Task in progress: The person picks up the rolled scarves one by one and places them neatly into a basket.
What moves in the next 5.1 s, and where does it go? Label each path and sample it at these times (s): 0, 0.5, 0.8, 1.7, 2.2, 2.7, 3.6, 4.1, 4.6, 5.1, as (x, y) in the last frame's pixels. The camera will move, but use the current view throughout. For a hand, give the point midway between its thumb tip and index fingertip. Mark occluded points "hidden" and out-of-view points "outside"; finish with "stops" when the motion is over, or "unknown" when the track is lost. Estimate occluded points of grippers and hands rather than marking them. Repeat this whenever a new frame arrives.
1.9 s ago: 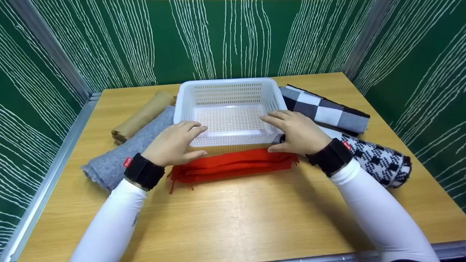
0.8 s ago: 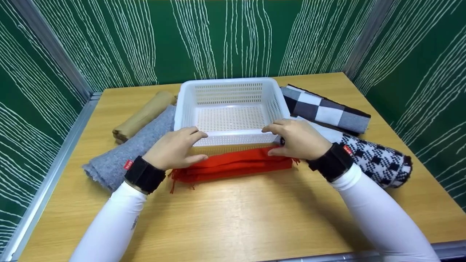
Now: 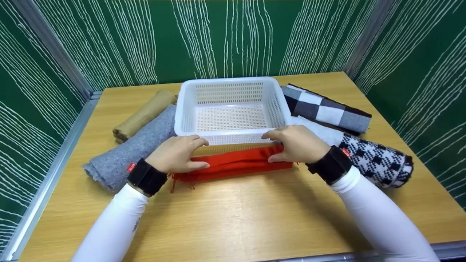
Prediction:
left hand: (218, 155) (219, 159) (221, 163) (220, 167) (220, 167) (218, 166) (217, 163) (215, 162) (213, 160) (212, 157)
right hand: (275, 149) (274, 155) (273, 157) (270, 159) (269, 160) (272, 159) (271, 158) (274, 156) (275, 154) (276, 150)

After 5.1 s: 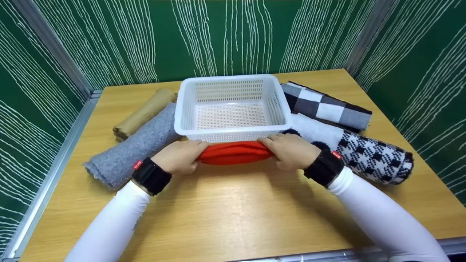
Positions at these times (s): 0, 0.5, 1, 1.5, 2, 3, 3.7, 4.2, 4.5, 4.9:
red fringed scarf: (234, 153) (234, 149) (235, 147) (235, 144) (236, 141) (237, 134) (237, 128) (238, 124) (238, 122) (237, 118)
left hand: (212, 155) (213, 153) (210, 151) (211, 146) (212, 142) (211, 135) (212, 129) (213, 125) (212, 124) (213, 120)
right hand: (276, 148) (275, 145) (277, 143) (279, 140) (280, 136) (282, 129) (281, 124) (282, 119) (282, 117) (280, 113)

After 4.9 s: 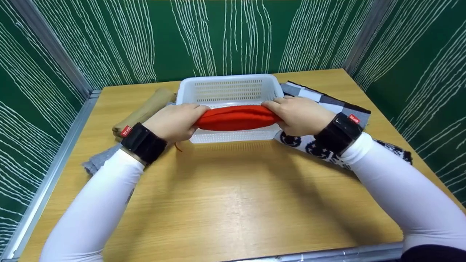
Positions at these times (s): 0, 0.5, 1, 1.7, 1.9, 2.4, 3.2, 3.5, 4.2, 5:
right hand: (280, 113) (279, 110) (278, 109) (276, 109) (274, 110) (271, 111) (270, 113) (269, 115) (268, 118) (267, 119)

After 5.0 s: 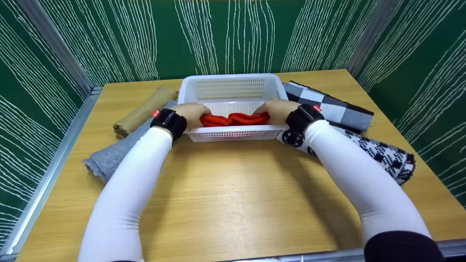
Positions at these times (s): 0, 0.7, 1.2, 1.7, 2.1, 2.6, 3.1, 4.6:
left hand: (213, 124) (215, 126) (214, 122) (211, 122) (211, 123) (212, 122) (214, 120) (209, 115)

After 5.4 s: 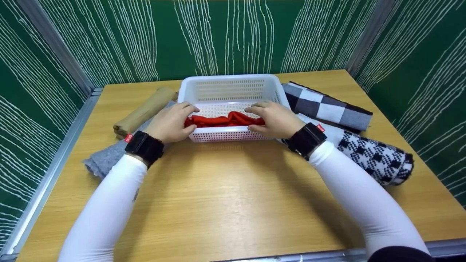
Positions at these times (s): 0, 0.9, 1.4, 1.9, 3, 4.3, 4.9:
left hand: (207, 118) (195, 120) (189, 124) (181, 127) (159, 136) (146, 149) (144, 149)
right hand: (255, 119) (249, 122) (245, 125) (241, 128) (235, 130) (229, 134) (225, 135)

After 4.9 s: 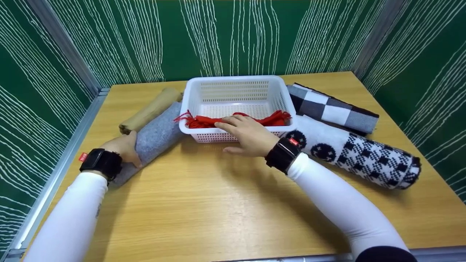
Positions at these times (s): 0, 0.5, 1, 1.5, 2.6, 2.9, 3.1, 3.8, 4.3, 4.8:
rolled grey scarf: (144, 145) (141, 147) (139, 148) (137, 151) (136, 155) stops
left hand: (149, 149) (142, 149) (135, 154) (131, 154) (133, 153) stops
right hand: (229, 136) (225, 138) (217, 140) (209, 141) (190, 152) (184, 155) (180, 156) (169, 160) stops

